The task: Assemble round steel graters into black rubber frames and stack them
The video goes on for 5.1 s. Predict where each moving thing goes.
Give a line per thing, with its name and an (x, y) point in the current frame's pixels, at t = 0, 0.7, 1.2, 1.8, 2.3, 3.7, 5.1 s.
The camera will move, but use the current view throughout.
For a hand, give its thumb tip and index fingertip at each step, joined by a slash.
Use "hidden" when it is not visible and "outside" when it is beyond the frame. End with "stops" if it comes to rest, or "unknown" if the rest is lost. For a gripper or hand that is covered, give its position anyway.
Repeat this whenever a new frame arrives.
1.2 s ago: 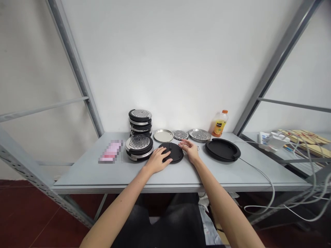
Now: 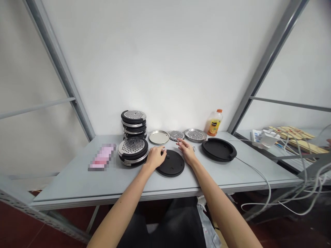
right hand: (179, 143)/(178, 140) (179, 143)/(179, 143) (175, 146)/(176, 145) (170, 154)/(170, 152) (170, 154)/(169, 153) (170, 149)/(168, 147) (172, 150)/(167, 150)

